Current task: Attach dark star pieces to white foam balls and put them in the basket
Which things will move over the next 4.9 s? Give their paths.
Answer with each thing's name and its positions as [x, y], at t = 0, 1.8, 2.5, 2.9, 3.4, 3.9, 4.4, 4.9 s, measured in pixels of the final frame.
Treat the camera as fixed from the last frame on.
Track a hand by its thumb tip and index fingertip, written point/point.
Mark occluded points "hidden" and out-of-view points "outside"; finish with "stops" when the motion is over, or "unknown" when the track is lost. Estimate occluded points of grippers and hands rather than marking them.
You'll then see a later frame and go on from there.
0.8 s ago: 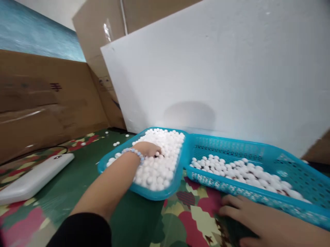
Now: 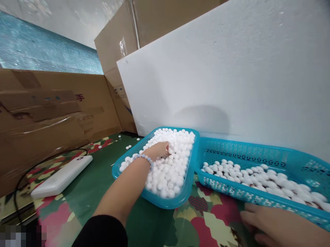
left hand: [169, 153]/[168, 150] [169, 152]/[169, 142] [155, 180]/[170, 164] unknown
right hand: [259, 228]/[243, 231] [258, 224]/[244, 222] [259, 236]/[251, 238] [264, 238]/[248, 235] [264, 235]/[250, 235] [264, 237]/[248, 234] [263, 235]/[243, 231] [257, 234]/[239, 229]

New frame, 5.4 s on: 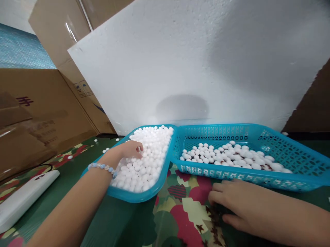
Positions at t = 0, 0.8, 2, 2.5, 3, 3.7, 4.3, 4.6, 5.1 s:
white foam ball: hidden hidden hidden [169, 142] [271, 198] [264, 184] hidden hidden hidden
left hand: [143, 155]/[142, 150] [142, 159]/[141, 158] [146, 167]/[151, 163] [170, 147]/[169, 137] [287, 219]/[296, 185] unknown
right hand: [224, 209]/[213, 212] [223, 208]/[213, 219] unknown

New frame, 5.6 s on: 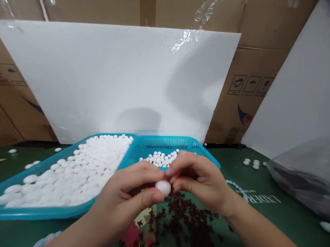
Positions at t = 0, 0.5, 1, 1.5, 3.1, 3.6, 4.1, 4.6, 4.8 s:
white foam ball: [163, 188] [162, 200] [157, 177] [154, 175] hidden hidden [165, 176] [163, 180] [162, 184]
left hand: [165, 189]/[180, 185] [167, 205]/[180, 201] [159, 172]/[154, 171] [160, 176]/[154, 171] unknown
right hand: [166, 183]/[169, 184] [162, 197]/[164, 186] [168, 177]/[162, 180] [168, 179]/[164, 182] unknown

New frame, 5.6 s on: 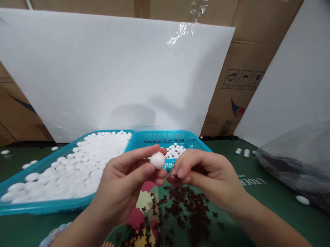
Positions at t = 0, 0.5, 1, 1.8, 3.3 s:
white foam ball: [157, 161] [165, 171] [171, 180] [165, 170] [158, 173]
left hand: [159, 165]/[158, 148] [168, 175]/[160, 162] [174, 187]/[165, 177] [166, 176]/[164, 172] [169, 183]/[160, 180]
right hand: [177, 178]/[184, 187] [180, 175]/[182, 191] [186, 182]/[189, 204] [174, 165]/[174, 178] [165, 167]/[168, 178]

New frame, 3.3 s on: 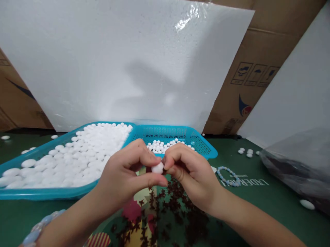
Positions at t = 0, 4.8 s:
left hand: [169, 179]/[159, 175] [72, 137]/[64, 123]

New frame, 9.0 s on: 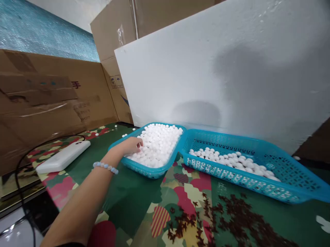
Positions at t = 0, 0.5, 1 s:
left hand: [143, 149]/[142, 149] [144, 145]/[141, 147] [188, 129]/[178, 127]

